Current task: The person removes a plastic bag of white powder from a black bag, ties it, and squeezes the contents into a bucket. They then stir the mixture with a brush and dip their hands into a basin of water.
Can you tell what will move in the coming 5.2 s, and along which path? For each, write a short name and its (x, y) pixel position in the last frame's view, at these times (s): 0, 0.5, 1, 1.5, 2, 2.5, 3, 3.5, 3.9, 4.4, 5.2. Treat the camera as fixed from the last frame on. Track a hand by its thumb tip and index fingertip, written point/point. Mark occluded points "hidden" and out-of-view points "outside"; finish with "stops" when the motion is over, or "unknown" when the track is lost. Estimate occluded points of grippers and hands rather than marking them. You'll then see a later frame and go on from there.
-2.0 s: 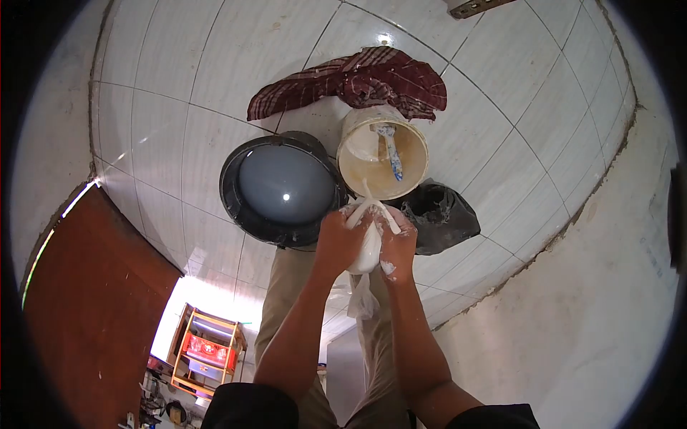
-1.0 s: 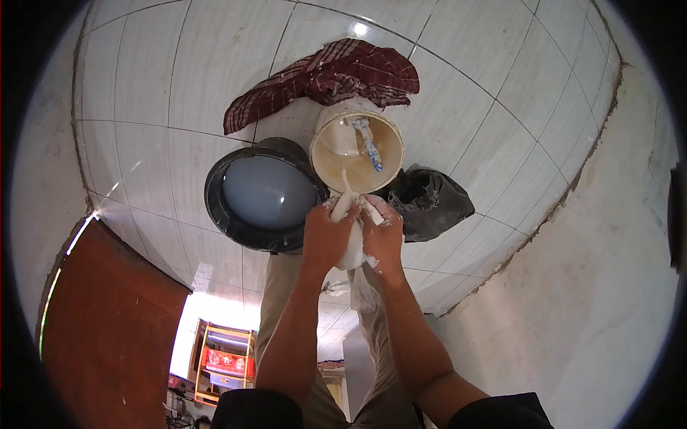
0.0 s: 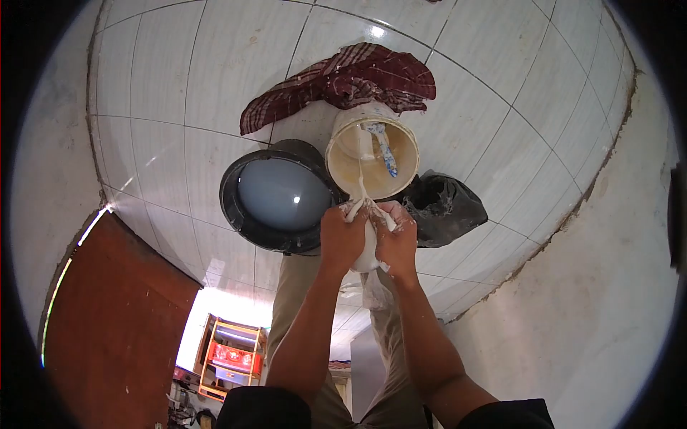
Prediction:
clear plastic bag of white paste: (367, 234) (367, 231) (375, 223) (375, 223) (374, 221) (373, 214) (381, 208) (389, 205) (394, 203) (421, 216) (500, 224)
black plastic bag: (445, 209) (445, 209) (445, 209) (445, 209) (445, 209) (445, 209) (445, 209) (445, 209) (445, 209) (445, 209) (486, 157)
left hand: (364, 208)/(362, 211) (365, 201)/(367, 203) (373, 201)/(369, 205) (374, 198)/(374, 205) (367, 197)/(369, 204) (361, 191)/(367, 198) (364, 185)/(373, 192) (364, 182)/(376, 187) (381, 182)/(387, 191) (389, 205)/(393, 206) (475, 183)/(477, 158)
right hand: (376, 214)/(373, 211) (378, 214)/(375, 209) (384, 210)/(383, 209) (385, 206)/(383, 207) (383, 211)/(383, 209) (378, 217)/(378, 216) (381, 215)/(383, 217) (386, 214)/(387, 216) (390, 210)/(391, 209) (421, 239)/(421, 232) (507, 237)/(507, 234)

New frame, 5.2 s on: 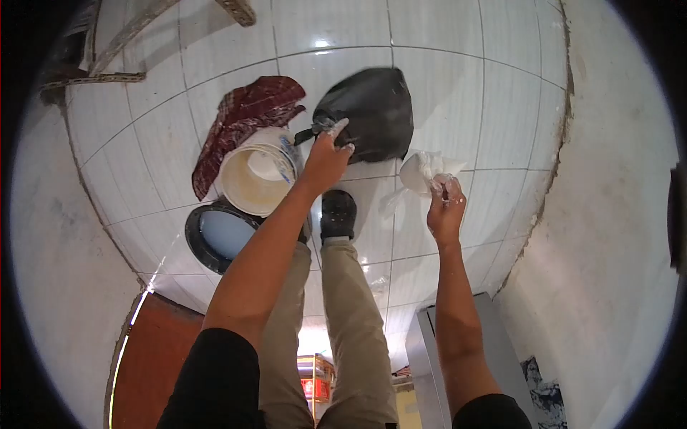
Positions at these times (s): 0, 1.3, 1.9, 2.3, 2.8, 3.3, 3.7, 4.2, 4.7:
clear plastic bag of white paste: (427, 173) (286, 78) (281, 81) (287, 78) stops
black plastic bag: (367, 115) (248, 84) (247, 85) (260, 71) (272, 75) (259, 84) stops
maroon plaid cloth: (245, 118) (245, 118) (225, 138) (223, 102) (236, 109) stops
left hand: (351, 148)/(345, 123) (232, 133)/(237, 135) (226, 130)/(232, 130) (242, 97)/(243, 90) (248, 97)/(250, 100) (232, 114)/(225, 110) (279, 230)/(278, 219) (295, 276)/(297, 274) (285, 273)/(277, 262)
right hand: (433, 183)/(433, 180) (283, 96)/(275, 86) (284, 119)/(273, 98) (281, 126)/(277, 99) (299, 132)/(297, 108) (308, 152)/(309, 128) (340, 231)/(349, 213) (368, 288)/(375, 277) (364, 270)/(366, 249)

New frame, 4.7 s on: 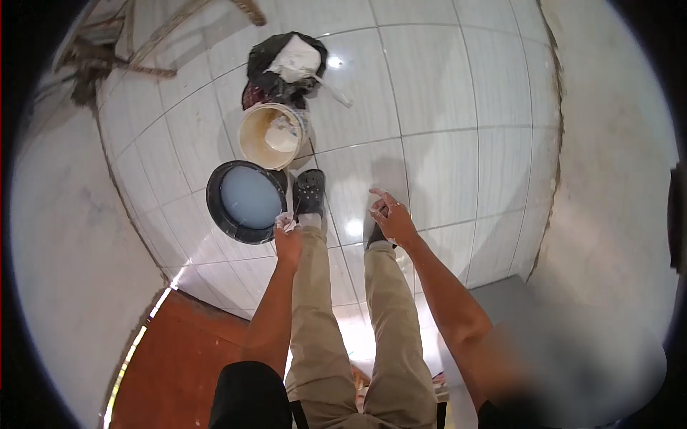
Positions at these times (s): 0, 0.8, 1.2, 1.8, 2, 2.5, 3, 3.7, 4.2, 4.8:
black water bucket: (247, 201) (243, 202) (236, 213) (235, 240) stops
cream plastic bucket: (273, 135) (273, 135) (273, 135) (273, 135) (273, 135) (273, 135) (284, 124) (297, 179) (292, 201) (308, 266)
left hand: (297, 227)/(289, 217) (264, 236)/(264, 238) (241, 247)/(241, 247) (257, 265)/(258, 265) (264, 266)/(266, 266) (321, 249)/(321, 246) (295, 202)/(295, 199) (308, 204)/(309, 203) (299, 233)/(299, 228) (323, 288)/(322, 284)
right hand: (373, 212)/(373, 191) (271, 209)/(281, 196) (276, 228)/(280, 223) (263, 233)/(269, 222) (263, 231)/(268, 221) (263, 217)/(262, 211) (299, 112)/(293, 96) (297, 162)/(294, 149) (271, 164)/(270, 157) (259, 247)/(255, 240)

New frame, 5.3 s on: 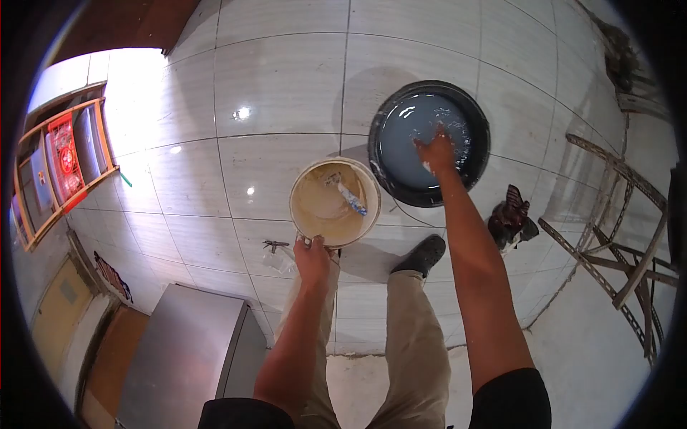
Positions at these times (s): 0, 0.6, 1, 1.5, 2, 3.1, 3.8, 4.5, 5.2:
cream plastic bucket: (335, 202) (323, 194) (330, 193) (338, 190) (339, 188) (339, 188) (334, 183) (395, 296) hidden
blue-handled paintbrush: (347, 194) (347, 194) (347, 194) (347, 194) (347, 194) (341, 180) (337, 175) (451, 354) hidden
left hand: (320, 236)/(319, 231) (308, 228)/(306, 221) (320, 229)/(316, 220) (330, 229)/(322, 219) (331, 228)/(325, 221) (335, 231)/(325, 220) (332, 230)/(318, 216) (373, 365)/(364, 352) unknown
right hand: (416, 142)/(434, 124) (392, 154)/(396, 150) (423, 141)/(412, 144) (438, 137)/(417, 132) (419, 141)/(398, 144) (360, 196)/(357, 189) (343, 191)/(346, 176) (461, 375)/(469, 350) unknown

